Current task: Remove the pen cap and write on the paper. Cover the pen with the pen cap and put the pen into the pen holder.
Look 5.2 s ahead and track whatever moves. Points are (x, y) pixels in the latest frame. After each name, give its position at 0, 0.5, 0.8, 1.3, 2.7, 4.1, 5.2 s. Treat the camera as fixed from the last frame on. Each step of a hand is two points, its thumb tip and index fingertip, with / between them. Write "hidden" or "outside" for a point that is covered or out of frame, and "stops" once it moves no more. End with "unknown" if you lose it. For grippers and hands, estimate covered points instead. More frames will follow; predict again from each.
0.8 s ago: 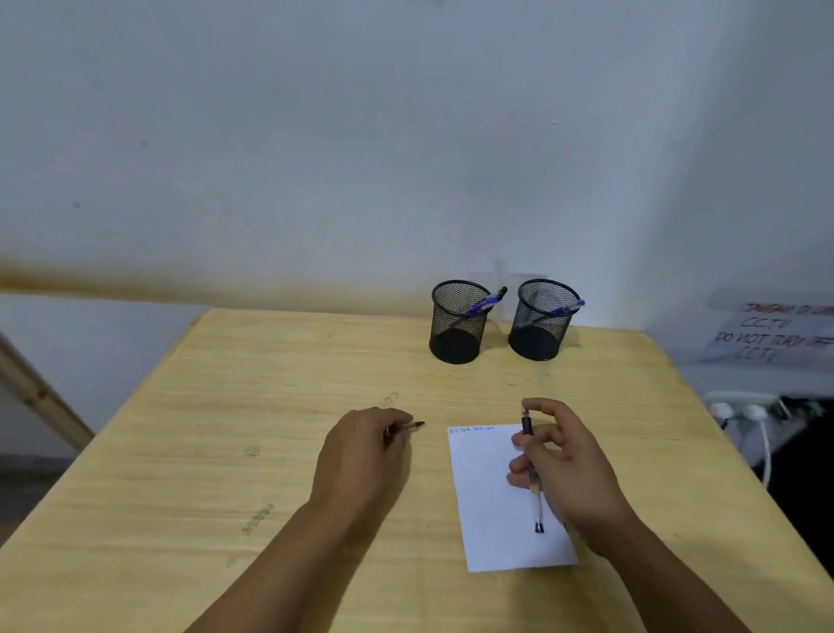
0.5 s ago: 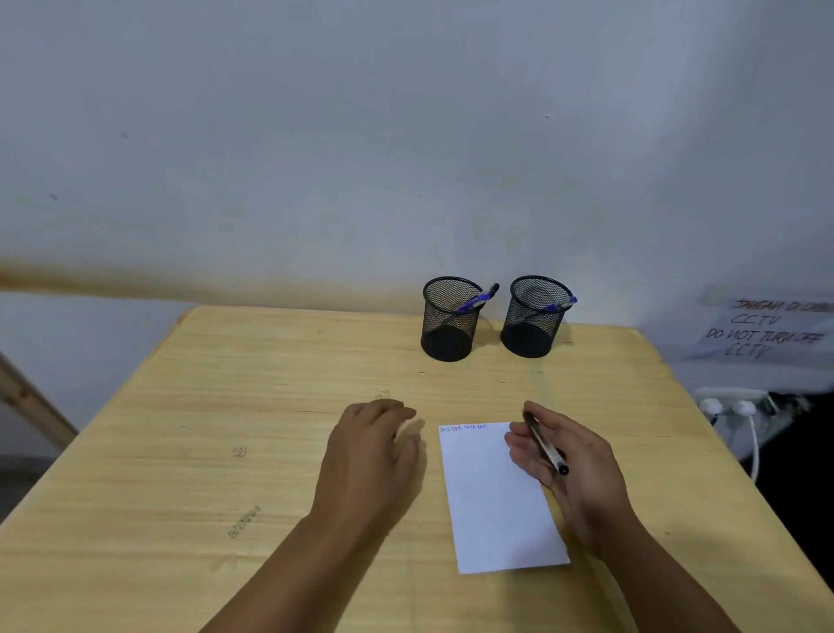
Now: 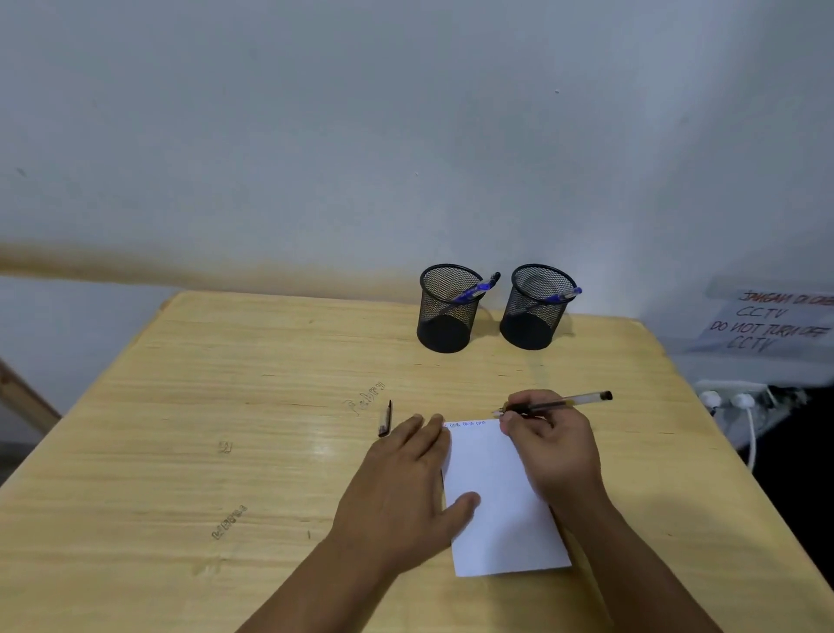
black and clear pen: (556, 403) (554, 402) (552, 402) (552, 405) (552, 402) (536, 413) (577, 362)
pen cap: (386, 419) (386, 419) (386, 419) (386, 419) (386, 419) (398, 422) (516, 399)
left hand: (474, 489)/(448, 414) (474, 491)/(448, 415) (476, 490)/(449, 413) (476, 490)/(449, 413) (475, 489)/(448, 415) (388, 424)/(398, 422) (524, 410)/(528, 389)
right hand: (508, 414)/(509, 405) (502, 413)/(509, 413) (500, 414)/(508, 414) (501, 415)/(509, 414) (504, 414)/(511, 413) (489, 418)/(496, 410) (545, 374)/(534, 375)

